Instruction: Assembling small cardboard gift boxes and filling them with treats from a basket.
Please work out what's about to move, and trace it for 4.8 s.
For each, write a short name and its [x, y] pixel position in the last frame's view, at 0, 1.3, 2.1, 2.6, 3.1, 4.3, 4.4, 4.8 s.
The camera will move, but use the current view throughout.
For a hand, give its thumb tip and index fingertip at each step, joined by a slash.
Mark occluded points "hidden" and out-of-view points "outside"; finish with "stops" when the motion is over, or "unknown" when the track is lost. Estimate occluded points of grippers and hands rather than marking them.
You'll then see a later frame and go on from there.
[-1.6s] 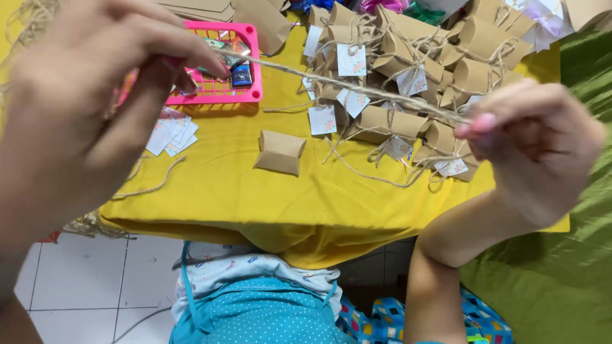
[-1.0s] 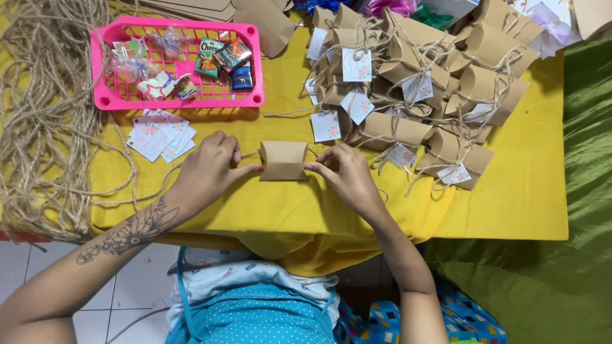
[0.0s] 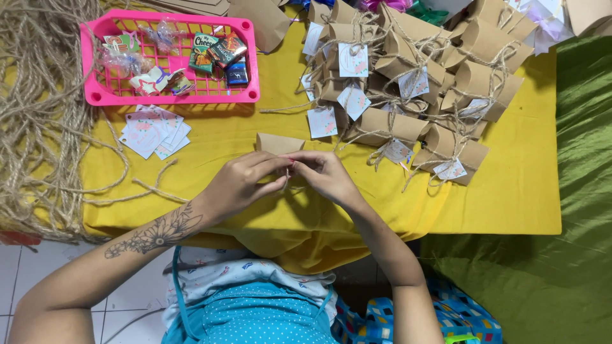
small kraft cardboard pillow box: [279, 146] [282, 156] [308, 98] [303, 98] [292, 105] [298, 113] stops
length of jute twine: [289, 173] [288, 159] [306, 109] [303, 105] [295, 119] [303, 120] [304, 120] [298, 119]
left hand: [284, 178]/[288, 163] [267, 159]/[259, 158] [277, 88]/[281, 81] [276, 115]/[282, 99] [274, 122]/[284, 106] [284, 131]/[286, 124] [283, 129]/[281, 125] [267, 125]/[280, 117]
right hand: [293, 166]/[281, 158] [303, 161]/[304, 169] [333, 105]/[329, 118] [318, 109]/[305, 114] [302, 118]/[295, 114] [314, 149]/[300, 132] [314, 150]/[300, 132] [305, 151]/[298, 119]

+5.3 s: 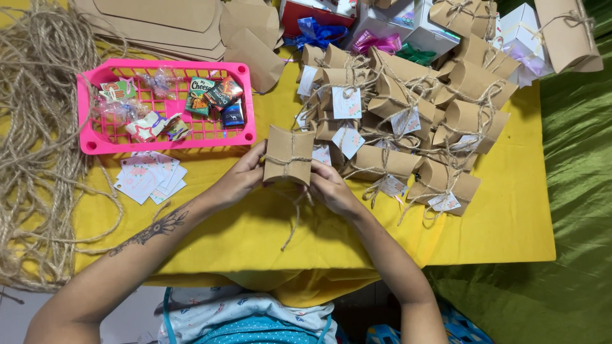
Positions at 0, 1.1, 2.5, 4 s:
small kraft cardboard pillow box: [288, 157] [276, 163] [274, 152] [274, 152]
left hand: [269, 170]/[283, 141] [270, 169]/[246, 172] [287, 178]/[290, 163] [278, 166]/[277, 158]
right hand: [309, 175]/[296, 167] [325, 157]/[326, 150] [301, 167]/[297, 166] [135, 189]/[144, 185]

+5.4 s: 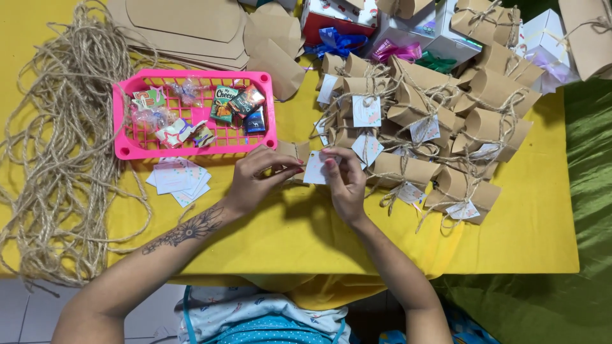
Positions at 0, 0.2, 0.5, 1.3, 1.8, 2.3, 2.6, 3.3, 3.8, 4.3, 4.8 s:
white floral gift tag: [317, 168] [310, 177] [309, 174] [326, 150] [318, 154] [327, 151] [323, 151] [318, 153] [322, 154] [320, 156] [314, 157]
right hand: [328, 161]/[324, 152] [318, 169]/[318, 163] [316, 169]/[313, 164] [310, 170]/[334, 139] [305, 173]/[324, 140] [314, 172]/[333, 137] [311, 168]/[327, 136] [306, 172]/[323, 138] [312, 168]/[327, 138] [312, 170]/[326, 141] [307, 173]/[320, 142]

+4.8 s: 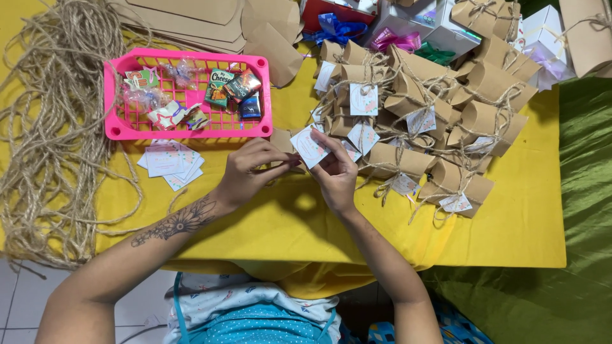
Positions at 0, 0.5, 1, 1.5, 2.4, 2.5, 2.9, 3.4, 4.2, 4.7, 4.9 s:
small kraft cardboard pillow box: [285, 145] [285, 145] [285, 145] [285, 145] [285, 145] [285, 145] [285, 145] [286, 150] [289, 165] [291, 163] [293, 160]
length of jute twine: [298, 161] [295, 148] [296, 152] [297, 157] [255, 177] [244, 173] [278, 162] [285, 157] [290, 165] [291, 160] [293, 156]
white floral gift tag: [310, 146] [298, 170] [300, 169] [297, 171] [239, 164] [246, 163] [249, 160] [261, 162] hidden hidden hidden
left hand: [290, 162]/[291, 159] [287, 153]/[285, 148] [290, 158]/[288, 153] [290, 157]/[291, 154] [243, 152]/[240, 145] [249, 158]/[246, 148] [248, 175]/[236, 170] [268, 145]/[259, 148] [281, 162]/[276, 160] [282, 158]/[285, 163] [280, 156]/[289, 154]
right hand: [302, 162]/[316, 131] [307, 158]/[313, 136] [306, 154]/[309, 148] [299, 159]/[303, 155] [272, 236]/[270, 236] [266, 253]/[261, 249] [300, 183]/[315, 177] [309, 160]/[312, 165] [295, 159]/[307, 173] [294, 159]/[302, 169] [304, 151]/[301, 163]

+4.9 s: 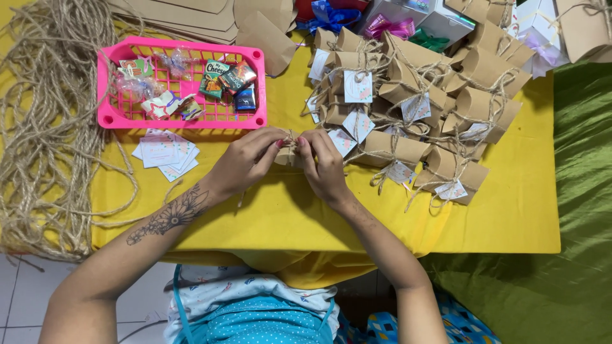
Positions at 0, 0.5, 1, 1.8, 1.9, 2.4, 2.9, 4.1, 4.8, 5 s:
white floral gift tag: hidden [268, 159] [266, 161] [262, 165] [261, 166] [257, 169] [259, 171] hidden hidden [261, 140]
left hand: [277, 143]/[287, 141] [275, 143]/[287, 136] [276, 146]/[286, 136] [281, 150]/[288, 137] [284, 149]/[290, 136] [282, 146]/[285, 140] [289, 154]/[284, 149] [281, 145]/[277, 142] stops
right hand: [302, 138]/[299, 150] [296, 146]/[292, 144] [301, 147]/[297, 138] [302, 147]/[295, 134] [299, 148]/[298, 139] [297, 149]/[297, 147] [300, 146]/[298, 141] [295, 147]/[293, 141] [297, 150]/[296, 150] [297, 152]/[297, 154]

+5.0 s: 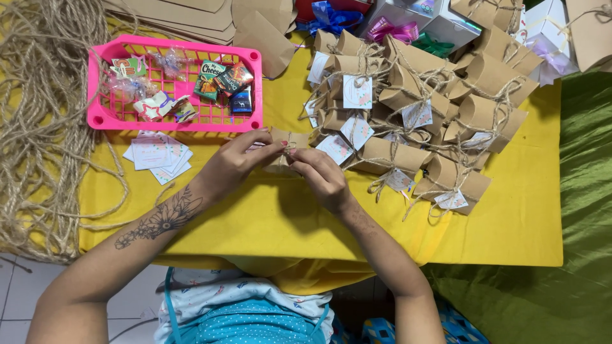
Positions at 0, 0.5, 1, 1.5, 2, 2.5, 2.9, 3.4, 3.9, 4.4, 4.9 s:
small kraft cardboard pillow box: [286, 152] [281, 155] [282, 150] [283, 152] [282, 156] [285, 151] [305, 145] [316, 168] [327, 155] [331, 155] [332, 152]
length of jute twine: [287, 150] [281, 154] [282, 153] [284, 151] [283, 156] [291, 158] [310, 150] [320, 172] [331, 162] stops
white floral gift tag: [254, 148] [255, 155] [257, 161] [258, 167] [251, 166] [260, 173] [295, 177] [304, 190] [314, 188] stops
left hand: [271, 150]/[278, 145] [268, 150]/[274, 153] [271, 155]/[278, 154] [267, 143]/[275, 131] [265, 144]/[270, 136] [262, 146]/[269, 126] [280, 155]/[281, 131] [293, 175]/[295, 153] [310, 166]/[310, 133] [309, 165]/[318, 133] [306, 163]/[311, 136]
right hand: [291, 161]/[291, 163] [293, 158]/[290, 156] [284, 160]/[292, 150] [296, 153]/[301, 154] [290, 169]/[298, 138] [299, 161]/[302, 137] [323, 138]/[333, 120] [360, 132]/[364, 127] stops

